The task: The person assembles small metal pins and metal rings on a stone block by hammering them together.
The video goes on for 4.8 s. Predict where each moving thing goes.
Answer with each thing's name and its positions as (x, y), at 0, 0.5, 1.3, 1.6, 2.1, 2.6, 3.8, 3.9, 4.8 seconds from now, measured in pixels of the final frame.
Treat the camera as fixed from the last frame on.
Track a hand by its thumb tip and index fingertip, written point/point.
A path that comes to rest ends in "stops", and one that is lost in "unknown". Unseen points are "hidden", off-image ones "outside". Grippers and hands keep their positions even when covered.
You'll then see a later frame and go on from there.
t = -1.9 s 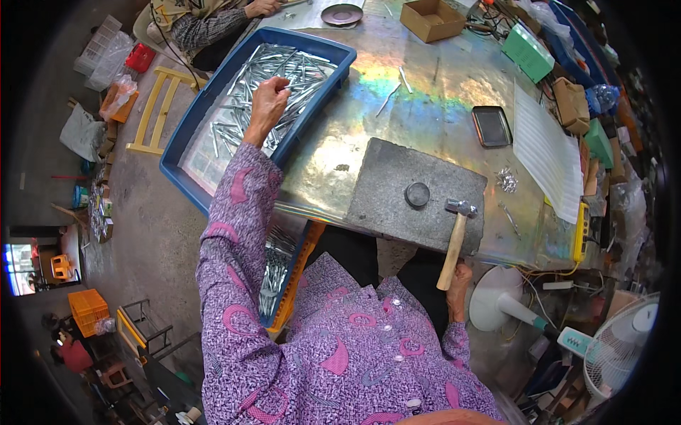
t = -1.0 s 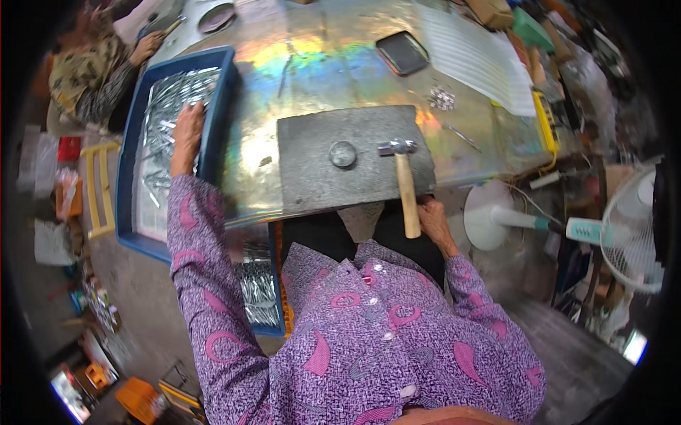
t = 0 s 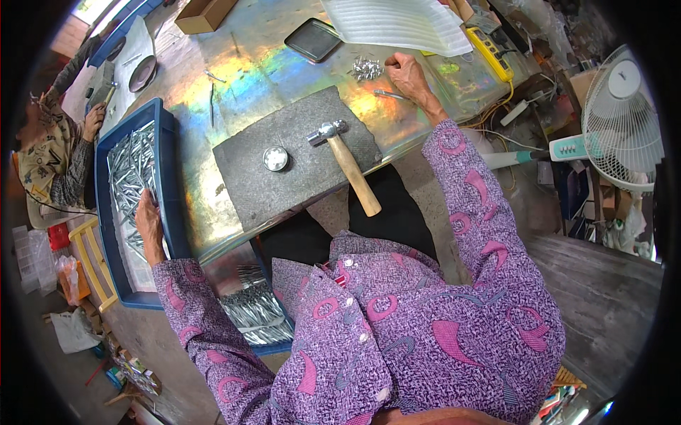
slim silver metal pin: hidden hidden hidden hidden (159, 219) (157, 220) (212, 172) (230, 169) (269, 174)
tiny silver metal ring: hidden hidden hidden hidden (386, 75) (373, 70) (338, 107) (325, 134) (301, 179)
left hand: (154, 205)/(147, 191) (166, 209)/(149, 196) (158, 222)/(147, 201) (156, 222)/(147, 205) (158, 221)/(157, 216) (156, 222)/(155, 220) (201, 175)/(201, 167) (222, 172)/(221, 162) (256, 177)/(259, 167)
right hand: (388, 67)/(387, 64) (386, 69)/(388, 68) (387, 70)/(391, 66) (392, 63)/(395, 65) (392, 71)/(390, 71) (383, 68)/(377, 63) (357, 108)/(346, 102) (340, 133)/(325, 127) (311, 176)/(300, 172)

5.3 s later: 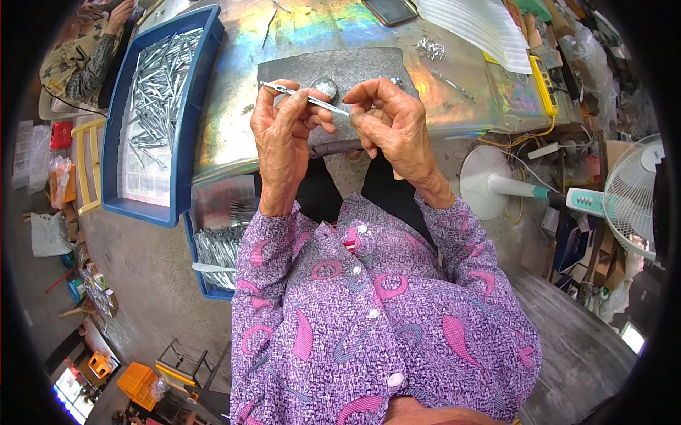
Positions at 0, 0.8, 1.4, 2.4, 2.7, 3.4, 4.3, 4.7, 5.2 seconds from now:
slim silver metal pin: (305, 98) (306, 94) (317, 103) (309, 108) (309, 107) (307, 107) (268, 88) (275, 91) (280, 81)
left hand: (298, 94)/(297, 85) (326, 100)/(327, 95) (338, 111)/(344, 108) (329, 116)/(332, 113) (331, 115)/(330, 112) (333, 119)/(334, 118) (301, 91)/(303, 88) (299, 90)/(303, 89) (305, 84)/(306, 85)
right hand: (357, 114)/(351, 102) (358, 113)/(361, 109) (362, 118)/(364, 113) (343, 119)/(347, 127) (342, 120)/(346, 127) (340, 127)/(346, 134) (336, 124)/(321, 100) (332, 136)/(323, 101) (325, 144)/(326, 101)

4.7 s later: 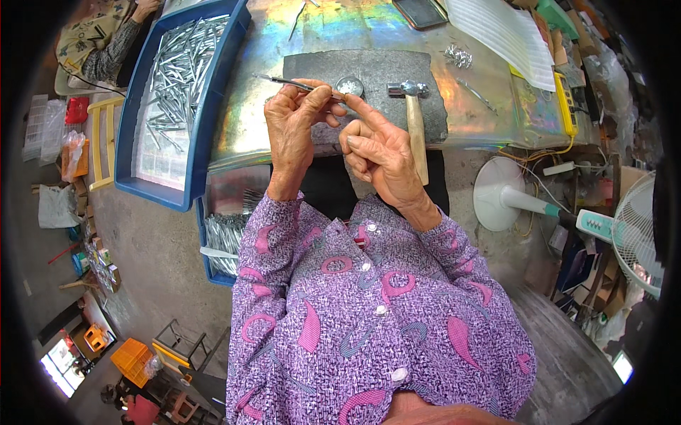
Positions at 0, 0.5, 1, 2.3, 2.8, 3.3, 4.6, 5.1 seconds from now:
wooden-handled ball-peen hammer: (415, 127) (415, 127) (415, 127) (414, 132) (425, 131) (414, 66) (444, 72) (408, 124)
slim silver metal pin: (301, 86) (311, 75) (323, 63) (329, 63) (339, 71) (341, 70) (339, 78) (272, 75)
left hand: (326, 87)/(330, 87) (332, 82)/(333, 83) (337, 72)/(338, 74) (341, 71)/(341, 70) (344, 75)/(344, 75) (348, 75)/(343, 76) (348, 77)/(340, 76) (302, 68)/(302, 65)
right hand: (355, 137)/(348, 101) (348, 144)/(351, 101) (348, 140)/(351, 102) (411, 151)/(425, 142) (431, 138)/(421, 138) (421, 99)/(431, 65) (445, 105)/(455, 96) (413, 130)/(417, 109)

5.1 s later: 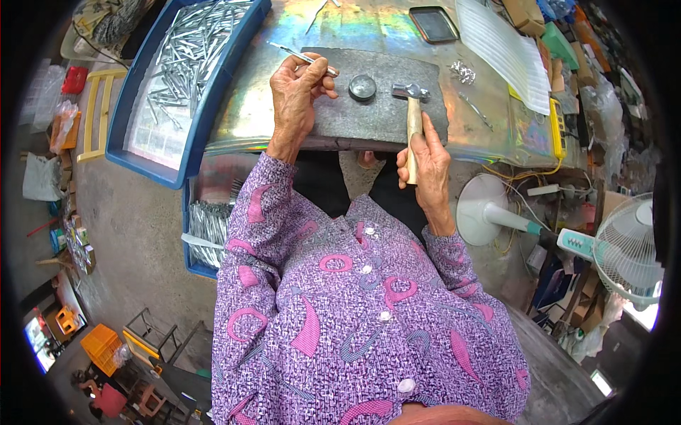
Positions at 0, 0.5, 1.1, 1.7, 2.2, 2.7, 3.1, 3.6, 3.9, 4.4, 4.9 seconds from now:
slim silver metal pin: (304, 58) (259, 71) (275, 64) hidden hidden (267, 63) (267, 63) (267, 63) (267, 63) hidden hidden
left hand: (322, 61)/(321, 58) (276, 86)/(272, 82) (274, 83)/(270, 69) (280, 63)/(276, 51) (301, 30)/(300, 21) (324, 24)/(323, 20) (240, 38)/(243, 31) (197, 85)/(195, 81) (194, 89)/(191, 86) (284, 82)/(279, 81) (400, 133)/(396, 126)
right hand: (418, 134)/(421, 116) (420, 170)/(416, 148) unknown

